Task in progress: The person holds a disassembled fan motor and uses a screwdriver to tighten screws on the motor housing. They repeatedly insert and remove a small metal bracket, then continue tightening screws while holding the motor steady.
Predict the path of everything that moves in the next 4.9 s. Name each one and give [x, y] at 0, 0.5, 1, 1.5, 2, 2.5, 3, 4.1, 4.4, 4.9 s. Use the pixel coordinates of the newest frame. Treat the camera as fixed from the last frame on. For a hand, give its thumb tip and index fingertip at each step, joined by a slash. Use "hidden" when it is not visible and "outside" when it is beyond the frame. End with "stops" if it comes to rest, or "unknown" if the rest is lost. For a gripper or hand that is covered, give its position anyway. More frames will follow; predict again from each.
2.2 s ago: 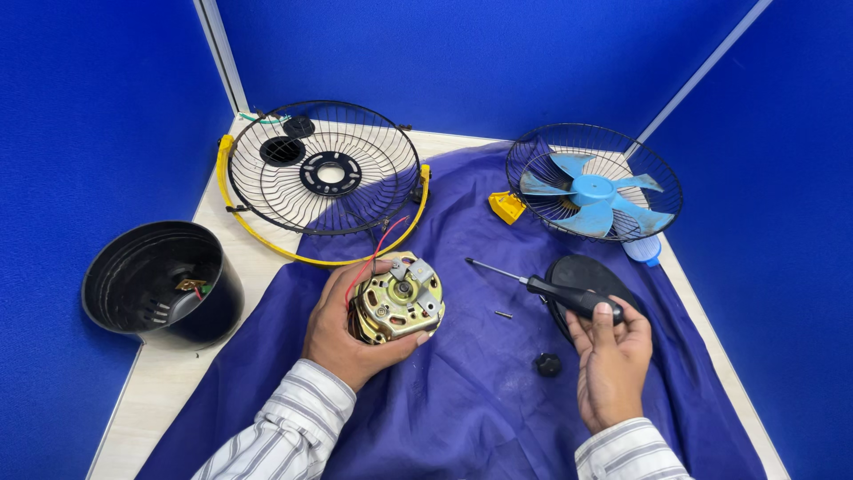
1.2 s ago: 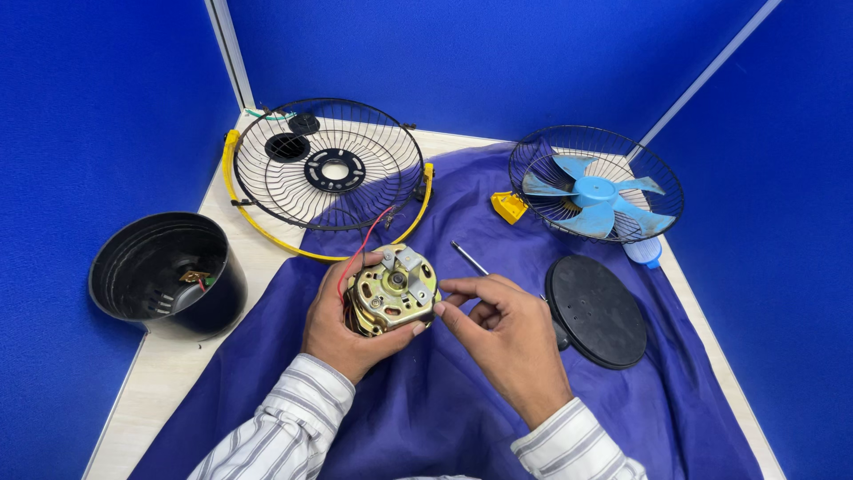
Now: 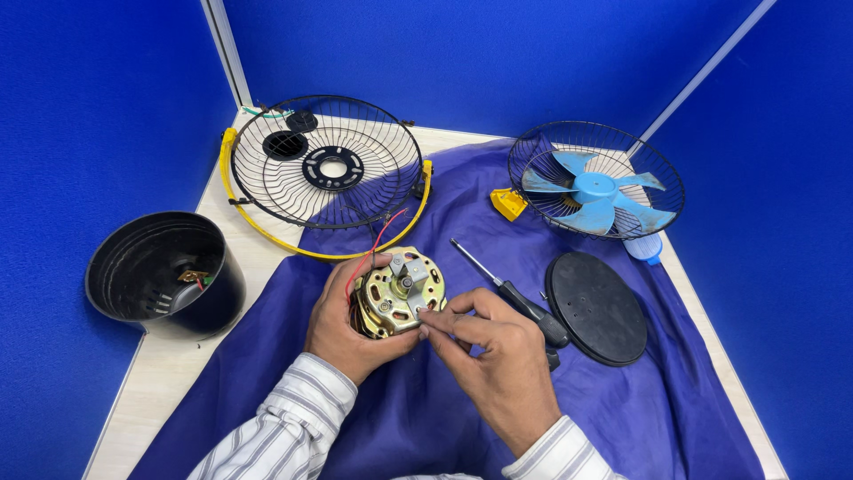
small gray metal bracket: [416, 279] [414, 280] [416, 280] [417, 280] [419, 282] [423, 279] [426, 280] stops
small silver screw: hidden [504, 309] [486, 285] [435, 300] [421, 311] [443, 310] [446, 312] [433, 308] [430, 307] [426, 310]
right hand: [429, 336]/[423, 309] [501, 317]/[500, 296] [496, 297]/[499, 286] [441, 310]/[443, 290] [432, 317]/[429, 301] [417, 320]/[416, 307] [420, 321]/[421, 308] [415, 323]/[441, 313] [434, 325]/[438, 300] [435, 327]/[450, 314]

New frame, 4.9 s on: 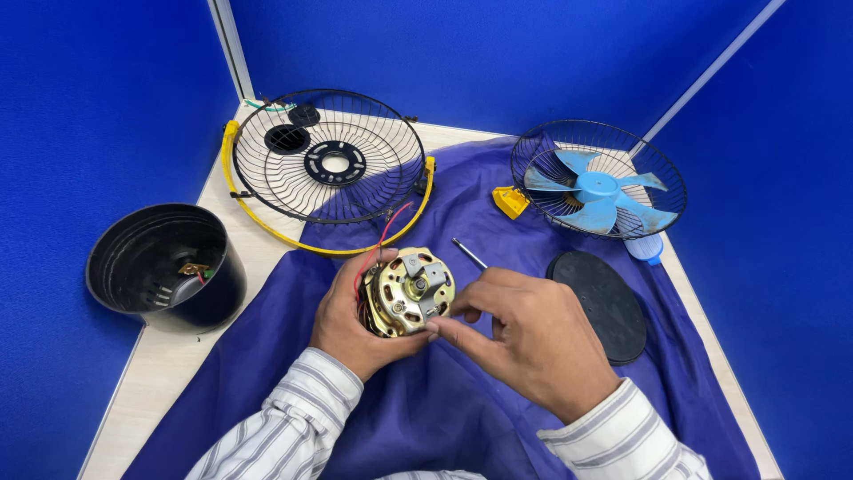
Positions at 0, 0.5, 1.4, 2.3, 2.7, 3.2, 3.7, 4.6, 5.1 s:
right hand: [440, 328]/[455, 314] [430, 319]/[460, 318] [433, 322]/[447, 312] [435, 325]/[456, 325] [439, 320]/[441, 309] [432, 320]/[438, 305] [428, 316]/[439, 308] stops

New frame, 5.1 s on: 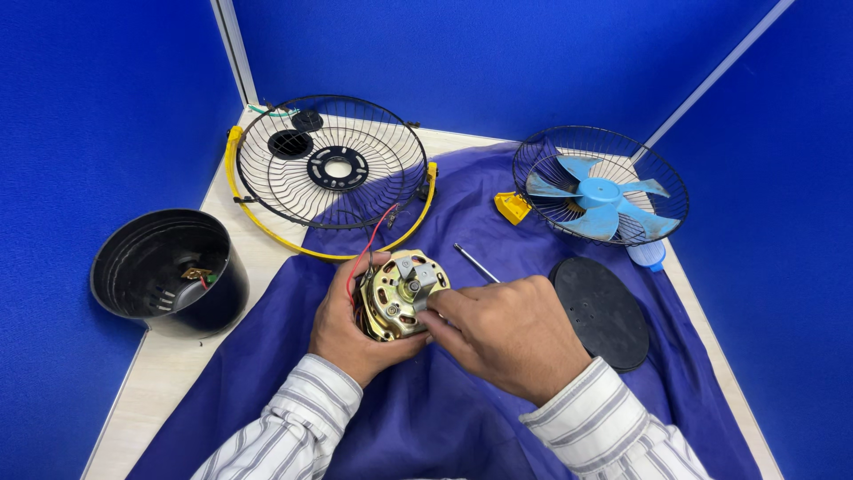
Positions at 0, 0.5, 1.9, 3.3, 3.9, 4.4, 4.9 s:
small gray metal bracket: [424, 281] [426, 284] [420, 278] [413, 271] [408, 268] stops
left hand: [431, 335]/[385, 258] [433, 338]/[385, 259] [430, 330]/[383, 254] [426, 320]/[373, 252] stops
right hand: [424, 322]/[445, 318] [421, 321]/[449, 318] [427, 320]/[445, 313] [418, 305]/[423, 295] [416, 301]/[414, 297] [416, 301]/[410, 294] [422, 300]/[406, 291]

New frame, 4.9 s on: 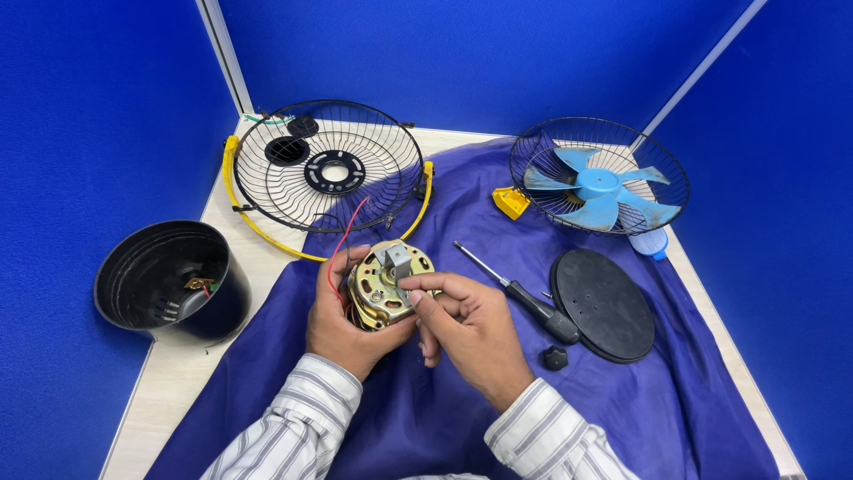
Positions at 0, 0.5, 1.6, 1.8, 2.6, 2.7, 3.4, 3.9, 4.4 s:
black-handled screwdriver: [526, 299] [526, 299] [595, 191] [564, 183] [515, 202] [514, 198] [481, 207] [472, 198] [495, 199]
small gray metal bracket: [399, 265] [404, 265] [406, 269] [408, 270] [415, 273] [415, 273] [412, 269] [428, 275] [427, 275]
small silver screw: [404, 291] [409, 291] [412, 295] [413, 295] [419, 299] [419, 300] [414, 295] [427, 304] [427, 303]
left hand: [418, 315]/[363, 251] [422, 315]/[366, 250] [423, 320]/[367, 252] [425, 321]/[368, 251] [428, 325]/[372, 252] [428, 325]/[372, 251] [426, 319]/[371, 249] [434, 328]/[383, 253] [434, 329]/[383, 253]
right hand: [416, 297]/[400, 289] [417, 300]/[411, 289] [681, 132]/[671, 91] [654, 121]/[649, 75] [562, 151]/[575, 74] [558, 154]/[577, 74] [462, 144]/[520, 73] [505, 119]/[497, 52] [500, 134]/[535, 56]

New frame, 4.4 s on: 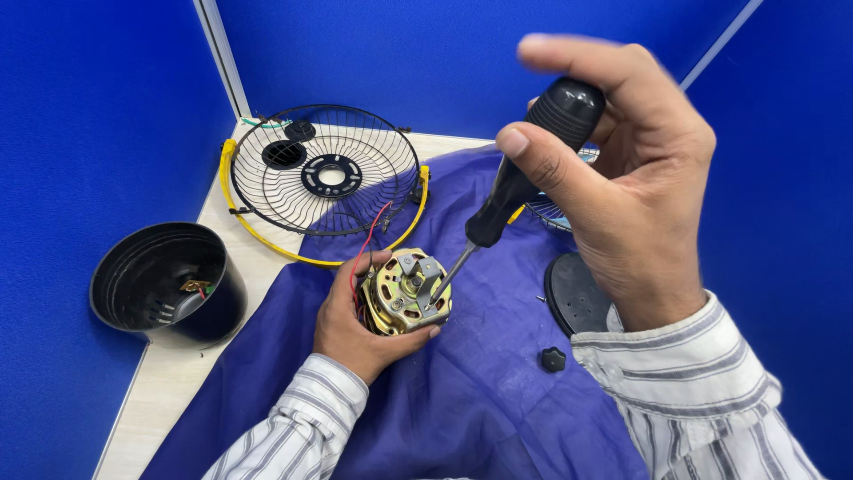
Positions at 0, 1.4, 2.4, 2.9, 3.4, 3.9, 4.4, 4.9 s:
brass-colored fan motor: [405, 292] [394, 288] [402, 292] [400, 293] [389, 284] [386, 285] [396, 290] [399, 292]
black-handled screwdriver: [504, 200] [480, 199] [500, 206] [490, 219] [509, 212] [491, 204] [504, 212] [498, 205]
small gray metal bracket: [429, 277] [408, 271] [426, 277] [424, 279] [401, 264] [396, 266] [416, 275] [419, 276]
small silver screw: [429, 305] [413, 298] [428, 305] [427, 306] [408, 288] [403, 290] [419, 300] [421, 303]
left hand: [436, 330]/[384, 255] [426, 323]/[372, 255] [434, 331]/[382, 258] [434, 331]/[382, 259] [423, 314]/[368, 250] [417, 317]/[365, 255] [430, 325]/[380, 257] [431, 329]/[382, 258]
right hand: [505, 137]/[540, 61] [537, 154]/[520, 60] [569, 160]/[524, 75] [529, 181]/[532, 109] [559, 201]/[537, 114] [554, 161]/[509, 120] [505, 153]/[524, 137] [578, 136]/[507, 108]

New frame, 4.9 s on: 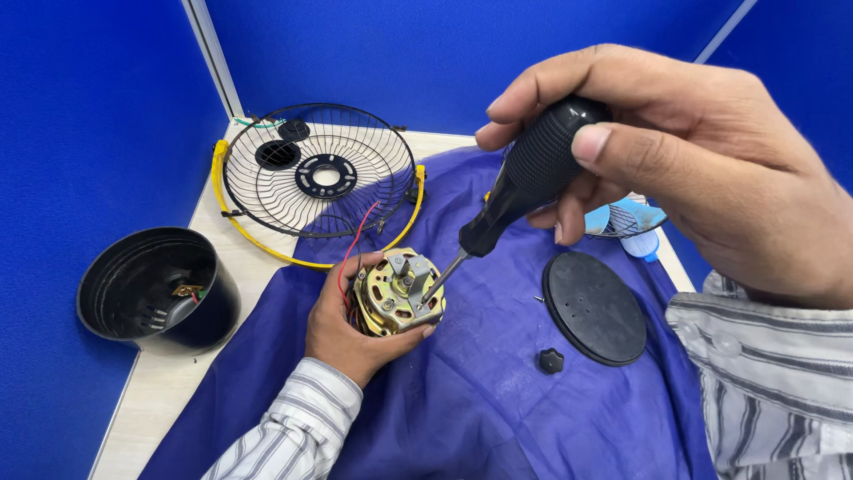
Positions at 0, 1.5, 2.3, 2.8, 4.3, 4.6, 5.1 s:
black-handled screwdriver: [503, 208] [511, 214] [537, 234] [518, 220] [513, 215] [501, 214] [504, 213]
small gray metal bracket: [418, 276] [422, 277] [433, 281] [421, 273] [419, 274] [389, 263] [417, 273]
small silver screw: [421, 304] [424, 303] [434, 308] [424, 300] [423, 299] [397, 288] [421, 301]
left hand: [431, 330]/[382, 258] [431, 330]/[383, 259] [437, 334]/[390, 259] [434, 324]/[383, 256] [431, 325]/[379, 258] [415, 315]/[356, 254] [433, 323]/[384, 258]
right hand: [585, 138]/[512, 109] [589, 151]/[531, 117] [547, 157]/[588, 141] [599, 158]/[540, 141] [607, 157]/[562, 101] [588, 183]/[559, 126] [563, 118]/[553, 137]

